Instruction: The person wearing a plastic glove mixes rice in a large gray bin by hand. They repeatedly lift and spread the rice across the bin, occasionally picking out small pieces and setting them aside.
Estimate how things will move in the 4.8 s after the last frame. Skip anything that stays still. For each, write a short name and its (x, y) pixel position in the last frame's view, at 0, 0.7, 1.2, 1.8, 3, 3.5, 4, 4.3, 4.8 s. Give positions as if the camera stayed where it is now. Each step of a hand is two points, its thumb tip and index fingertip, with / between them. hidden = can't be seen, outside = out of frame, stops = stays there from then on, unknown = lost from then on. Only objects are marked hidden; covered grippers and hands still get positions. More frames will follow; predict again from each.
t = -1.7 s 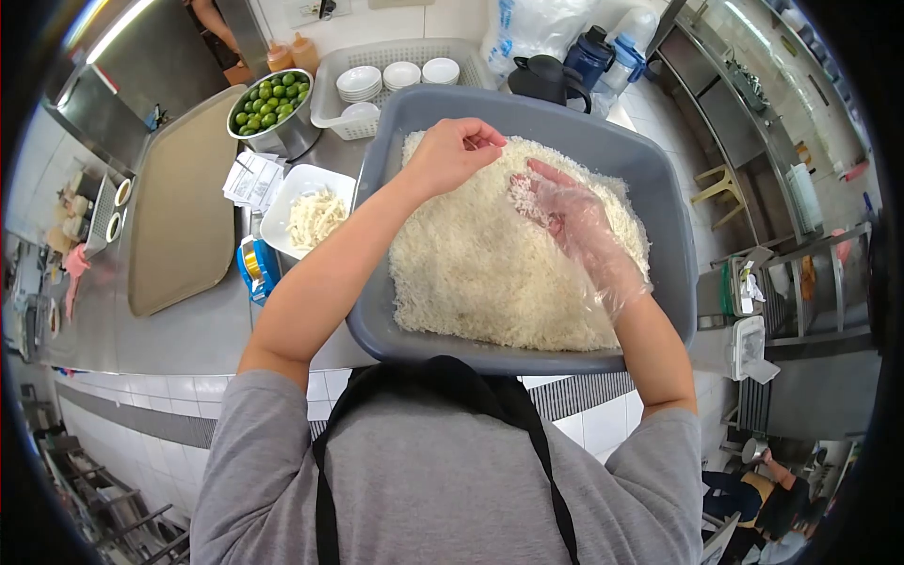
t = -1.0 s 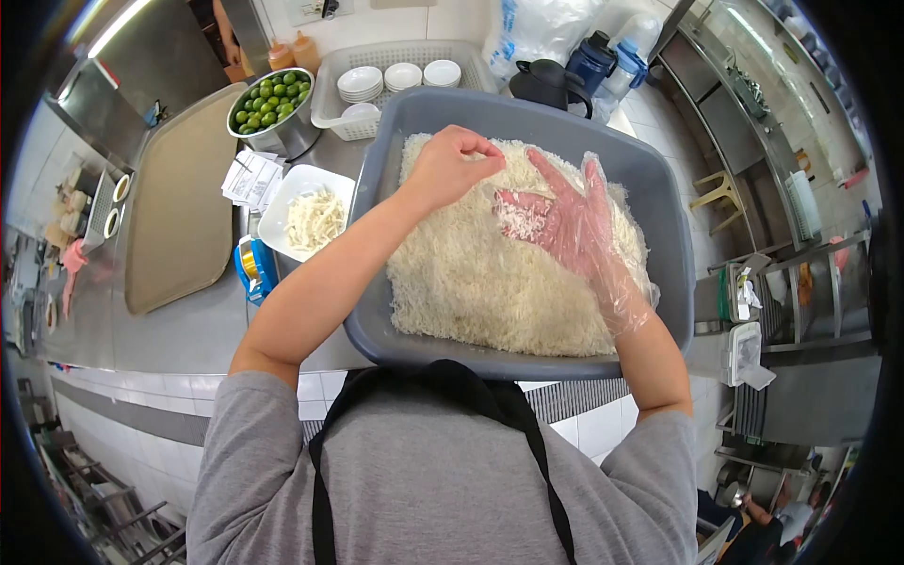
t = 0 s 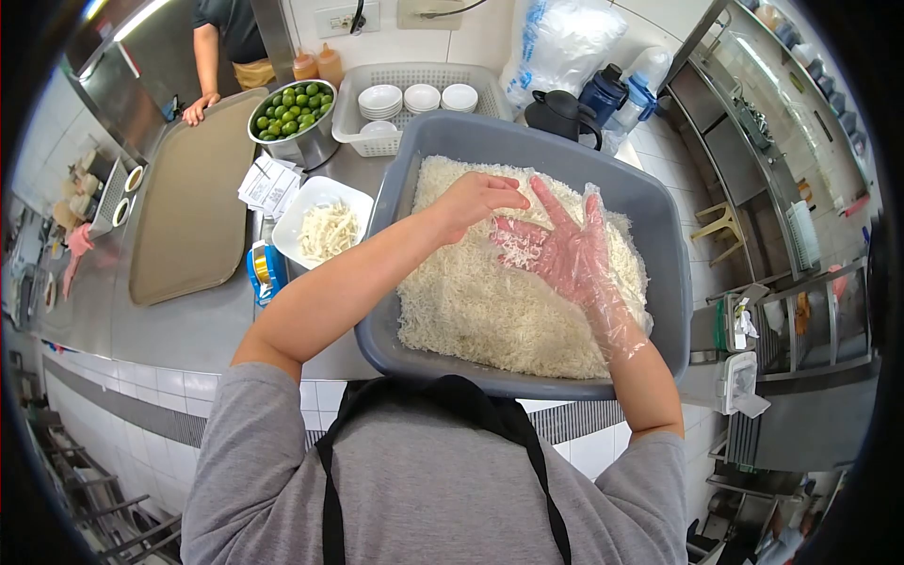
left hand: (523, 203)/(525, 204) (486, 252)/(488, 254) (490, 259)/(490, 260) (374, 174)/(371, 173) (480, 187)/(477, 175) (460, 193)/(466, 186) (451, 194)/(454, 189) (449, 197)/(452, 192) (456, 202)/(451, 193)
right hand: (596, 190)/(529, 184) (559, 235)/(563, 223) (565, 235)/(571, 223) (562, 239)/(566, 224) (529, 253)/(534, 251) (365, 139)/(378, 128) (376, 102)/(386, 91) (495, 259)/(492, 239) (598, 234)/(603, 236)

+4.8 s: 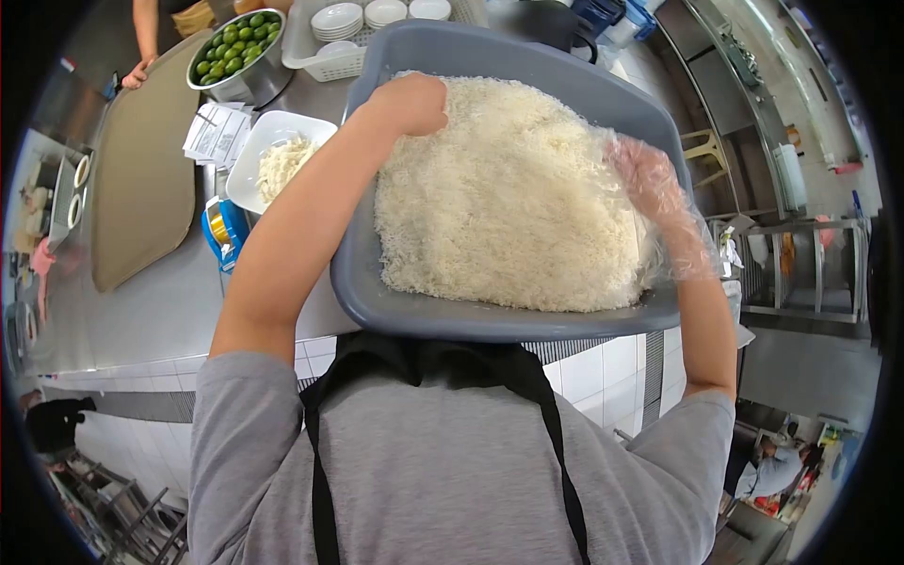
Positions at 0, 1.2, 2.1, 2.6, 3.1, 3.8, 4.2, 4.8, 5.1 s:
left hand: (437, 119)/(430, 110) (440, 119)/(433, 110) (439, 116)/(432, 108) (441, 101)/(438, 91) (443, 93)/(440, 84) unknown
right hand: (605, 156)/(608, 158) (597, 155)/(593, 142) (485, 251)/(469, 220) (474, 124)/(484, 99) (522, 172)/(518, 152) (554, 176)/(557, 160) (552, 153)/(555, 132) (563, 154)/(557, 145) (557, 174)/(554, 169)

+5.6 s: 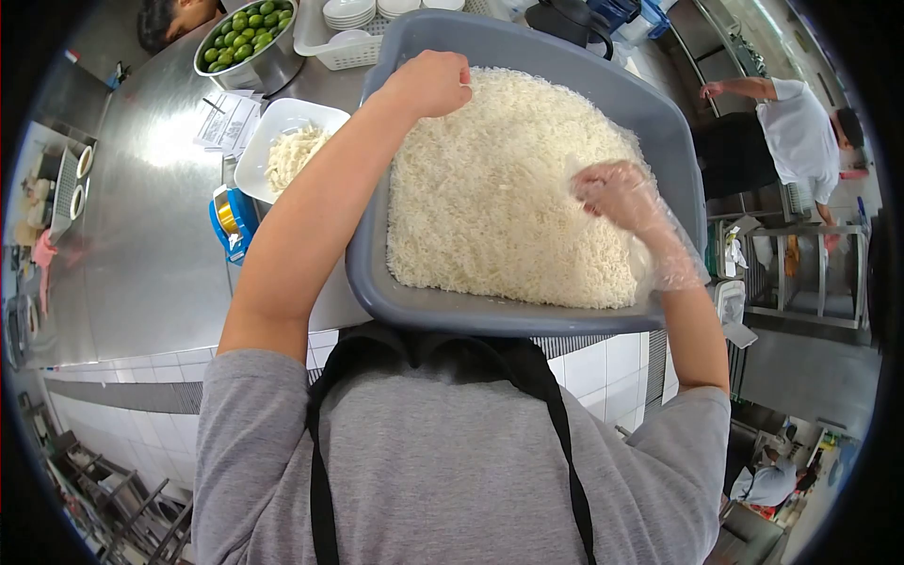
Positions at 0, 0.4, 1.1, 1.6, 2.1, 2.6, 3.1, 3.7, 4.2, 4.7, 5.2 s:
left hand: (461, 91)/(459, 81) (461, 92)/(459, 83) (459, 92)/(457, 82) (457, 93)/(458, 82) (458, 94)/(458, 83) (459, 94)/(458, 85) (461, 89)/(461, 79) (462, 84)/(460, 74) stops
right hand: (579, 188)/(576, 187) (543, 205)/(537, 195) (592, 125)/(574, 127) (518, 154)/(517, 147) (524, 165)/(532, 159) (536, 139)/(545, 142) (477, 139)/(473, 150) (497, 101)/(492, 108) (457, 142)/(458, 130) (500, 237)/(485, 209) (524, 197)/(532, 173)

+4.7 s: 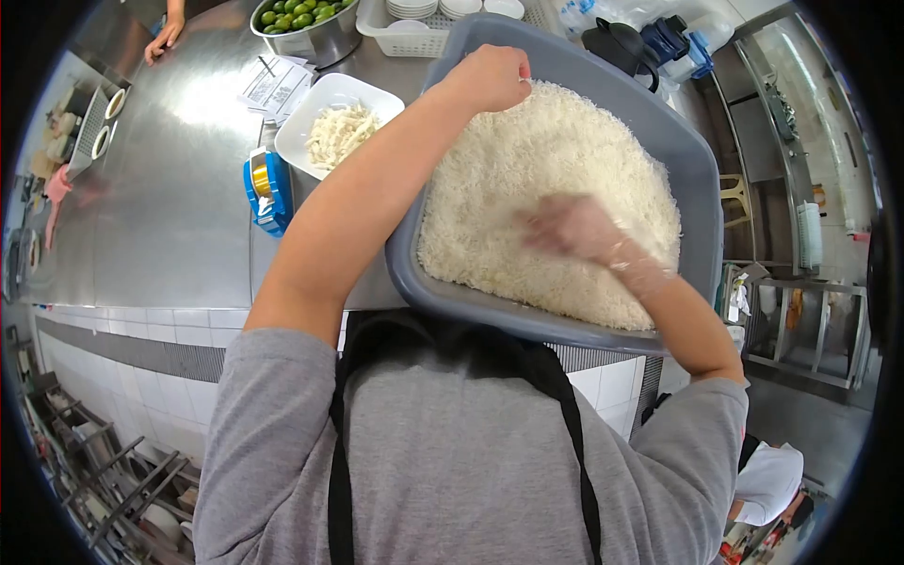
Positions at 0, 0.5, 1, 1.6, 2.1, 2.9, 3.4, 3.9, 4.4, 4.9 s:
left hand: (521, 86)/(521, 76) (523, 87)/(519, 76) (520, 92)/(520, 80) (522, 90)/(519, 81) (521, 90)/(519, 79) (520, 94)/(517, 82) (521, 93)/(516, 81) (519, 97)/(519, 87) (519, 96)/(517, 84) (515, 106)/(513, 98)
right hand: (532, 244)/(522, 215) (560, 209)/(569, 188) (521, 267)/(510, 226) (572, 205)/(582, 198) (549, 144)/(549, 141) (505, 268)/(507, 254) (575, 200)/(577, 187) (615, 193)/(622, 180) (560, 242)/(562, 232) (606, 145)/(606, 149)

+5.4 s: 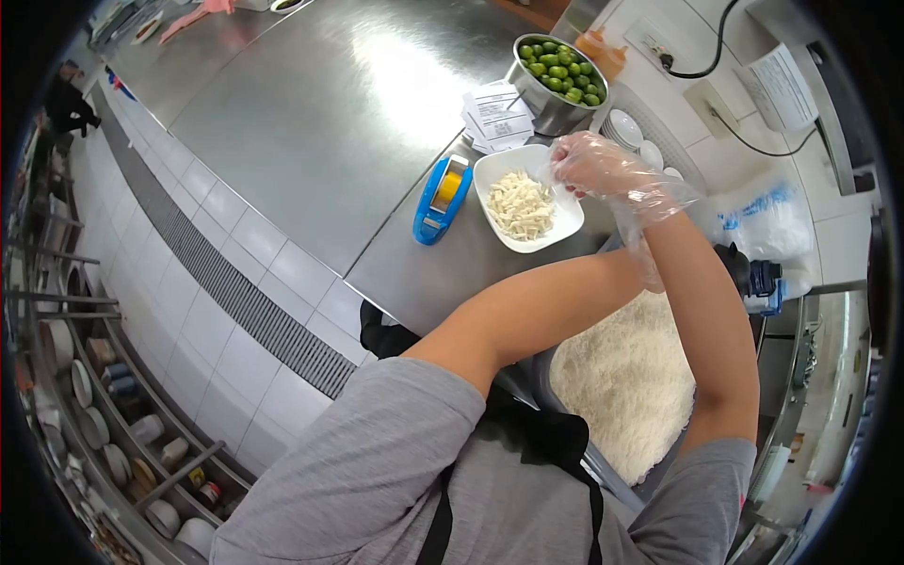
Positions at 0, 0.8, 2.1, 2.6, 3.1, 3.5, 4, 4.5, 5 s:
pile of white rice: (624, 379) (624, 379) (632, 351) (615, 353) (635, 359) (629, 358) (625, 355) stops
left hand: (688, 261)/(694, 244) (656, 271)/(658, 267) (605, 104)/(601, 92) (424, 159)/(444, 150) (408, 165)/(416, 162) (494, 157)/(501, 144) (669, 263)/(683, 251) (688, 277)/(693, 262) (677, 263)/(680, 251)
right hand: (556, 169)/(564, 171) (719, 189)/(713, 190) (586, 315)/(597, 287) (651, 390)/(655, 374) (678, 350)/(681, 335) (685, 346)/(687, 337) (686, 355)/(683, 351) (667, 358)/(665, 346) (660, 385)/(660, 378)

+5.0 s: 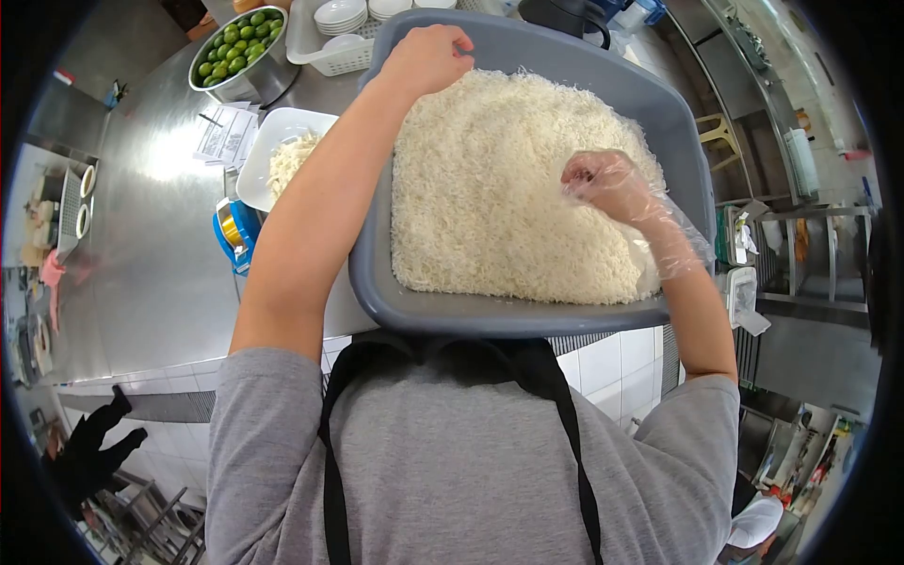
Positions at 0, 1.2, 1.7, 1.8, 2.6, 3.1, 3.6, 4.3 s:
left hand: (467, 61)/(464, 47) (467, 62)/(463, 50) (478, 76)/(479, 67) (478, 59)/(479, 49) (457, 91)/(459, 83) (458, 37)/(454, 30) (453, 31)/(448, 23) outside
right hand: (571, 185)/(568, 177) (589, 146)/(583, 142) (287, 39)/(289, 43) (235, 103)/(243, 99) outside (550, 165)/(555, 139) (467, 88)/(466, 86) (463, 60)/(462, 58)

